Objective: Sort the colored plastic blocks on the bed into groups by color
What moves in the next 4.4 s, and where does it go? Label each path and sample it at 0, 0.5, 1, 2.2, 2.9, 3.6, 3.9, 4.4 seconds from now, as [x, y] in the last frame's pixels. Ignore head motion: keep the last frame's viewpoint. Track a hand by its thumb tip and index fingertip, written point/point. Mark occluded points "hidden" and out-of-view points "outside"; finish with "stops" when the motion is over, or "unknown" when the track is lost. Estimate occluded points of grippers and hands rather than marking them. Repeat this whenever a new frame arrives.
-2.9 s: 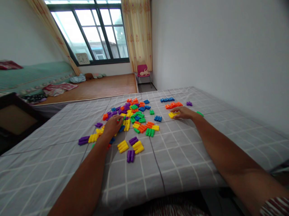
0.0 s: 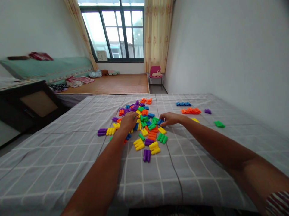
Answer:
blue plastic block: [161, 122] [174, 104] [192, 103] stops
blue plastic block: [151, 115] [151, 115] [151, 115] [151, 115] [168, 102] [178, 101] stops
right hand: [161, 127]/[160, 122] [174, 108]/[171, 105] [194, 105]/[190, 103] [161, 111]/[158, 110] [169, 106]/[165, 103] [180, 103]/[177, 99] [161, 106]/[157, 104] [152, 112]/[148, 108]

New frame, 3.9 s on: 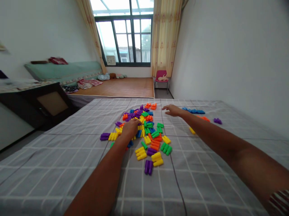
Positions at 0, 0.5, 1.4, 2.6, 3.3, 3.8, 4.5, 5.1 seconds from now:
blue plastic block: [150, 113] [154, 114] [203, 108] [201, 111] stops
blue plastic block: hidden hidden hidden hidden hidden [160, 119] [162, 119] [170, 117]
left hand: [137, 125]/[142, 124] [139, 124]/[142, 124] [140, 125]/[142, 124] [127, 119]/[129, 116] [128, 120]/[131, 117] [128, 120]/[132, 117] stops
right hand: [167, 112]/[163, 110] [157, 118]/[153, 114] [206, 110]/[202, 107] [144, 128]/[139, 126] [157, 123]/[151, 122] [160, 118]/[163, 120] [164, 121]/[161, 118] [172, 120]/[166, 115]

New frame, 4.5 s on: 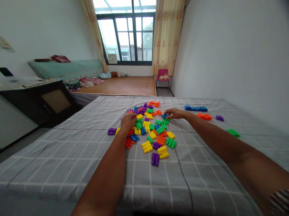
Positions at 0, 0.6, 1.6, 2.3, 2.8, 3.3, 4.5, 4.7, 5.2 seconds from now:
blue plastic block: [165, 116] [173, 113] [194, 107] [197, 106] stops
green plastic block: hidden hidden hidden hidden hidden [167, 122] [171, 120] [173, 120] [231, 113]
left hand: [134, 117]/[137, 115] [134, 117]/[137, 116] [134, 118]/[136, 116] [127, 116]/[130, 112] [129, 116]/[133, 113] [130, 117]/[134, 114] [133, 117]/[136, 115] stops
right hand: [167, 117]/[164, 115] [174, 117]/[169, 112] [197, 109]/[193, 105] [138, 128]/[134, 123] [151, 122]/[149, 123] [157, 113]/[154, 113] [175, 124]/[170, 118] [175, 124]/[171, 119] [228, 117]/[225, 115]

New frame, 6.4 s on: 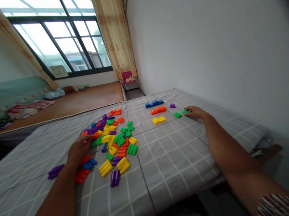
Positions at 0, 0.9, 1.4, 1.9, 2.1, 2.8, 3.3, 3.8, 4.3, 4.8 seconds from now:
left hand: [90, 140]/[93, 136] [91, 139]/[94, 136] [92, 139]/[94, 136] [92, 139]/[95, 136] [92, 139]/[95, 136] [91, 139]/[95, 136] [92, 140]/[96, 136] [99, 139]/[101, 136] [95, 140]/[101, 137] [86, 142]/[92, 137]
right hand: [185, 113]/[184, 110] [179, 118]/[175, 111] [183, 116]/[177, 111] unknown

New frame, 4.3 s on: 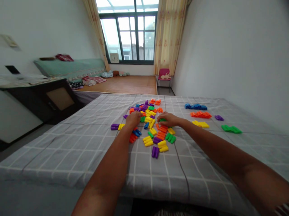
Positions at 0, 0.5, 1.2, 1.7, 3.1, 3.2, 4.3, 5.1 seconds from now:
purple plastic block: hidden hidden [157, 111] [181, 120] [223, 117] [223, 116] [225, 118] [225, 118]
left hand: [140, 116]/[143, 115] [133, 114]/[137, 112] [131, 113]/[135, 111] [134, 114]/[136, 113] [134, 115]/[135, 114] [134, 115]/[135, 114] [135, 114]/[137, 113] [125, 111]/[128, 107]
right hand: [159, 124]/[156, 123] [146, 110]/[143, 106] [156, 108]/[155, 110] [182, 114]/[180, 114] [226, 118]/[219, 114] [225, 118]/[218, 114] [221, 111]/[215, 105] [148, 106]/[144, 104]

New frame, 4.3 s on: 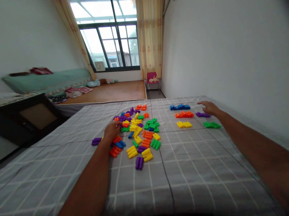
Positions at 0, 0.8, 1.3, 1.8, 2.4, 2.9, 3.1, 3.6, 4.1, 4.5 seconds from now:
purple plastic block: hidden hidden hidden [150, 120] [154, 114] [200, 108] [200, 111] stops
left hand: [119, 125]/[122, 123] [108, 123]/[111, 118] [111, 122]/[116, 119] [114, 122]/[118, 119] [117, 123]/[120, 122] [118, 124]/[121, 123] [118, 125]/[121, 124] [119, 125]/[121, 124] [119, 125]/[123, 124] [121, 127]/[124, 125]
right hand: [202, 109]/[196, 104] [134, 113]/[130, 111] [141, 111]/[144, 111] [151, 119]/[152, 119] [153, 117]/[153, 114] [199, 109]/[199, 106] [200, 113]/[198, 109] [200, 113]/[197, 110] [199, 108]/[197, 104] [170, 117]/[166, 116]

